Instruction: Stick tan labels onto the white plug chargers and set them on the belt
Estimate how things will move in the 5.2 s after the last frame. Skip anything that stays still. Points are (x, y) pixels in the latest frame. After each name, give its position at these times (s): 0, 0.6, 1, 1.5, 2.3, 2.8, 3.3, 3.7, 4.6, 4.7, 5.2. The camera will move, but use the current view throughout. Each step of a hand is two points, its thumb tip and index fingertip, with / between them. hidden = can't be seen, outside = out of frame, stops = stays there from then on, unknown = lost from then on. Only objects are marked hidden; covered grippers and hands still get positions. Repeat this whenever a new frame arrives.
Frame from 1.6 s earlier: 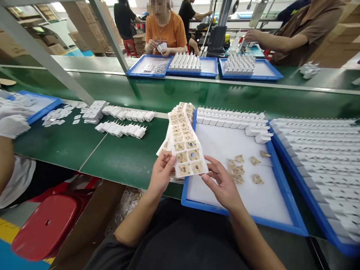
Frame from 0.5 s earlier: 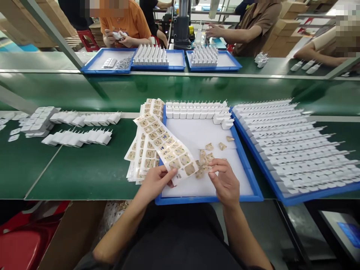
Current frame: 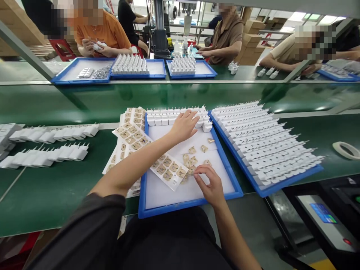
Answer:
white plug charger: hidden (181, 148) (162, 179) (164, 176) (162, 177) (161, 178) (160, 178) (159, 175) (161, 178) stops
tan label: (191, 173) (190, 176) (164, 192) (167, 187) (163, 177) (162, 177) (160, 179) (159, 175) (162, 180) stops
left hand: (195, 130)/(199, 119) (181, 153)/(175, 137) (162, 188)/(158, 173) (163, 185)/(158, 170) (164, 184)/(161, 171) (164, 184)/(160, 172) (162, 183)/(160, 172) (159, 182)/(154, 172) (162, 182)/(158, 180) (163, 183)/(157, 180) (162, 187)/(159, 179)
right hand: (197, 174)/(194, 174) (197, 174)/(195, 174) (169, 187)/(169, 188) (172, 179)/(172, 179) (169, 172)/(169, 171) (166, 173)/(167, 171) (164, 173)/(164, 171) (156, 181)/(158, 167) (164, 174)/(163, 172) (159, 177)/(163, 173) (167, 173)/(163, 172)

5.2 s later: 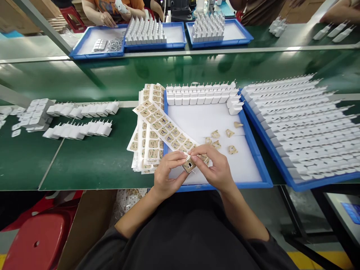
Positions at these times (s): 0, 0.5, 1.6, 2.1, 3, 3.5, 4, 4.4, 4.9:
sheet of tan labels: (165, 130) (165, 130) (166, 139) (165, 137) (167, 139) (161, 136) stops
white plug charger: (189, 163) (147, 145) hidden hidden hidden hidden hidden hidden hidden
white plug charger: (236, 109) (236, 109) (236, 109) (236, 109) (236, 109) (228, 117) (219, 126) (194, 154) (196, 157)
tan label: (190, 165) (217, 147) hidden hidden hidden hidden hidden hidden hidden
tan label: hidden hidden hidden (200, 153) (209, 161) (217, 157) (220, 159) (200, 174) (195, 194)
left hand: (188, 169)/(187, 162) (150, 149)/(141, 135) (174, 141)/(176, 136) (196, 155)/(196, 152) (197, 148)/(195, 151) (236, 111)/(252, 106) (222, 133)/(222, 119) (196, 164)/(192, 151) (195, 165)/(198, 151)
right hand: (195, 157)/(191, 155) (220, 150)/(218, 147) (199, 150)/(198, 149) (198, 157)/(197, 153) (212, 162)/(210, 163) (224, 158)/(221, 158) (228, 158)/(226, 159) (207, 170)/(206, 170) (198, 186)/(199, 186)

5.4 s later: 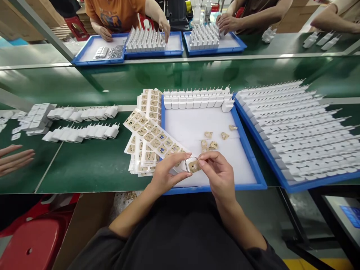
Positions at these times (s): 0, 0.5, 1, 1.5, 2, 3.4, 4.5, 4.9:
white plug charger: (190, 164) (189, 164) (190, 164) (189, 161) (190, 164) (118, 133) (84, 130) (89, 133)
tan label: (194, 166) (192, 164) (191, 165) (190, 162) (190, 167) (211, 145) (211, 146) hidden
left hand: (192, 173)/(192, 156) (193, 174)/(191, 156) (193, 173)/(191, 156) (188, 170)/(186, 156) (191, 171)/(189, 164) (120, 138)/(117, 132) (89, 132)/(85, 128) (136, 131)/(135, 137)
right hand: (200, 160)/(201, 160) (198, 160)/(199, 160) (195, 160)/(199, 158) (188, 163)/(191, 152) (191, 160)/(191, 160) (214, 150)/(212, 147) (212, 151)/(213, 148) (188, 152)/(186, 148)

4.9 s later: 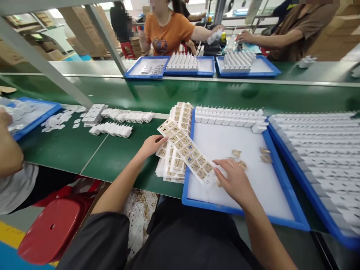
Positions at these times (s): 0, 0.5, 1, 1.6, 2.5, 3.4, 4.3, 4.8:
sheet of tan labels: (188, 151) (186, 151) (189, 153) (190, 160) stops
white plug charger: hidden hidden hidden hidden hidden (204, 142) (211, 170) (213, 177)
tan label: hidden hidden (207, 166) (215, 185) (224, 175) (222, 176) (216, 193) (220, 180)
left hand: (167, 137)/(164, 143) (177, 148)/(174, 148) (201, 166)/(202, 164) (197, 164)/(190, 178) (201, 123)/(206, 109) (208, 152)/(212, 131) (208, 178)/(208, 164) (214, 189)/(216, 169)
right hand: (217, 167)/(213, 163) (208, 172)/(207, 170) (211, 170)/(208, 163) (221, 180)/(220, 181) (231, 177)/(229, 178) (229, 178)/(228, 179) (222, 187)/(223, 189) (228, 173)/(228, 174)

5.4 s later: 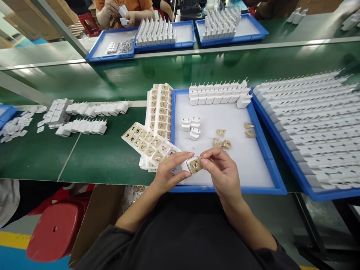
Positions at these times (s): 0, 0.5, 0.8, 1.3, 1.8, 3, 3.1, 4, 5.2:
white plug charger: (192, 164) (193, 165) (192, 165) (190, 164) (191, 164) (110, 124) (109, 125) (110, 129) (110, 129)
tan label: (195, 165) (194, 166) (192, 165) (191, 166) (192, 167) (223, 144) (222, 145) hidden hidden
tan label: hidden hidden hidden hidden hidden hidden hidden (183, 155) (208, 158)
left hand: (192, 176)/(194, 154) (192, 176)/(195, 154) (192, 174)/(193, 155) (193, 172)/(188, 158) (193, 170)/(191, 160) (112, 129)/(107, 124) (109, 131)/(106, 125) (180, 154)/(189, 148) (195, 133)/(199, 133)
right hand: (203, 157)/(204, 159) (197, 159)/(202, 158) (195, 159)/(198, 156) (195, 159)/(192, 158) (194, 159)/(193, 161) (224, 149)/(222, 146) (223, 150)/(220, 146) (188, 158)/(187, 159) (216, 157)/(214, 158)

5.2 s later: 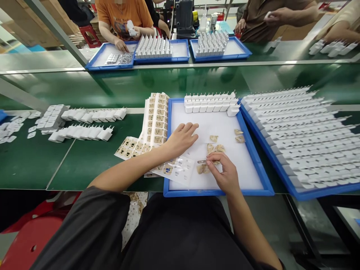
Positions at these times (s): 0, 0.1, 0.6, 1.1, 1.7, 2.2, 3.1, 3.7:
white plug charger: (192, 140) (192, 140) (188, 156) (188, 163) (189, 164) (189, 165) (186, 163) (187, 163)
tan label: (202, 161) (202, 161) (186, 178) (193, 165) (192, 164) (190, 165) (187, 164) (190, 167)
left hand: (189, 138)/(193, 139) (191, 143)/(193, 138) (184, 162)/(186, 152) (189, 172)/(189, 155) (191, 172)/(191, 156) (192, 172)/(191, 157) (189, 171)/(182, 160) (188, 169)/(190, 168)
right hand: (209, 161)/(207, 161) (209, 161)/(208, 161) (190, 173)/(190, 174) (199, 158)/(200, 159) (199, 158)/(198, 159) (195, 161)/(198, 159) (192, 165)/(190, 159) (193, 162)/(193, 162)

